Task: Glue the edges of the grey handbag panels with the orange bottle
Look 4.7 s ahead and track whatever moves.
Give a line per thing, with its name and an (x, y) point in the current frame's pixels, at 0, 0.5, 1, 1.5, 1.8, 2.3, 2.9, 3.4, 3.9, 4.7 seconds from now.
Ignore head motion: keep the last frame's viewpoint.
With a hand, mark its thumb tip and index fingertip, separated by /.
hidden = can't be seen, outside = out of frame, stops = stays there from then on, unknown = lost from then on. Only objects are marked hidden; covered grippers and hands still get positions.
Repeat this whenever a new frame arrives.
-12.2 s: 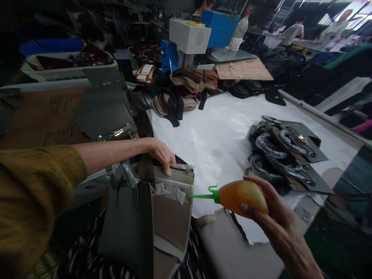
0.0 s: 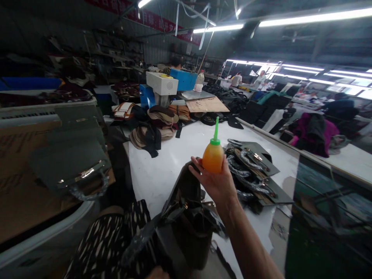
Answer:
orange glue bottle with green nozzle: (213, 157) (217, 156) (218, 167) (218, 166) (218, 167) (217, 169) (217, 168) (217, 168) (215, 168) (222, 167)
grey handbag with plastic-wrapped handles: (187, 219) (191, 218) (186, 198) (183, 199) (184, 197) (183, 198) (183, 198) (185, 195) (185, 194) (188, 193)
left hand: outside/(202, 278) (203, 207)/(198, 203) (159, 186)/(178, 190) (177, 173)/(160, 160) (177, 173)/(163, 162) (154, 175)/(161, 175) (157, 173)/(152, 159) (177, 178)/(160, 161) (172, 174)/(171, 169) (176, 165)/(174, 161)
right hand: (223, 155)/(208, 157) (228, 154)/(212, 156) (227, 162)/(212, 164) (228, 161)/(213, 164) (230, 162)/(217, 161) (228, 164)/(217, 162) (228, 162)/(213, 161) (227, 162)/(213, 161) (226, 162)/(214, 160) (232, 161)/(219, 161)

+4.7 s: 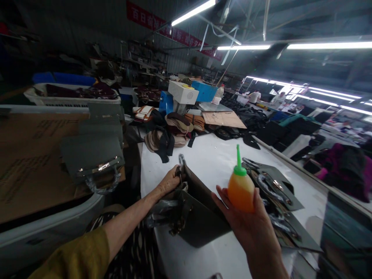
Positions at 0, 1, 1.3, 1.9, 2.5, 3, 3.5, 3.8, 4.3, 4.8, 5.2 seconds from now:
orange glue bottle with green nozzle: (241, 191) (273, 227) (267, 239) (239, 231) (229, 232) (227, 232) (227, 228) (224, 232) (222, 236) (218, 256) (215, 268)
grey handbag with plastic-wrapped handles: (199, 211) (173, 228) (156, 238) (119, 260) (113, 262) (112, 264) (110, 262) (111, 260) (112, 258) (117, 255) (121, 253)
left hand: (188, 176)/(186, 172) (207, 172)/(198, 172) unknown
right hand: (255, 187)/(237, 182) (286, 226)/(268, 213) (269, 247)/(270, 219) (241, 235)/(249, 213) (232, 234)/(238, 214) (227, 242)/(237, 219) (229, 234)/(237, 214) (225, 238)/(233, 214) (223, 240)/(229, 217) (219, 262)/(223, 233) (216, 274)/(219, 242)

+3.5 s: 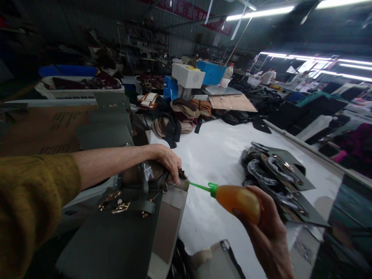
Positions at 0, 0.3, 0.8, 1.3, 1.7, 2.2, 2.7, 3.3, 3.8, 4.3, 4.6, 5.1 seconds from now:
orange glue bottle with green nozzle: (235, 201) (233, 204) (231, 208) (226, 223) (224, 233) (218, 241) (215, 244) (217, 247) (217, 247) (240, 219) (228, 204) (215, 187)
grey handbag with plastic-wrapped handles: (133, 225) (133, 223) (134, 222) (138, 221) (140, 219) (145, 214) (146, 212) (148, 212) (154, 202) (181, 172) (172, 178) (171, 181)
right hand: (237, 205)/(246, 189) (233, 209)/(241, 190) (232, 210)/(237, 192) (228, 228)/(231, 206) (225, 237)/(227, 213) (220, 244)/(222, 221) (216, 242)/(218, 223) (218, 246)/(220, 227) (219, 242)/(217, 228) (244, 213)/(240, 209) (230, 201)/(233, 197) (215, 188)/(221, 181)

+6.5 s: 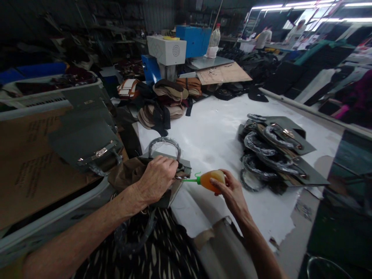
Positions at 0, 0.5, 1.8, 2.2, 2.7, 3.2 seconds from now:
orange glue bottle with green nozzle: (212, 181) (210, 179) (209, 190) (209, 192) (210, 201) (210, 201)
right hand: (212, 177)/(214, 173) (209, 178)/(214, 171) (210, 187)/(210, 181) (210, 189)/(210, 184) (210, 197)/(209, 190) (211, 198)/(210, 192)

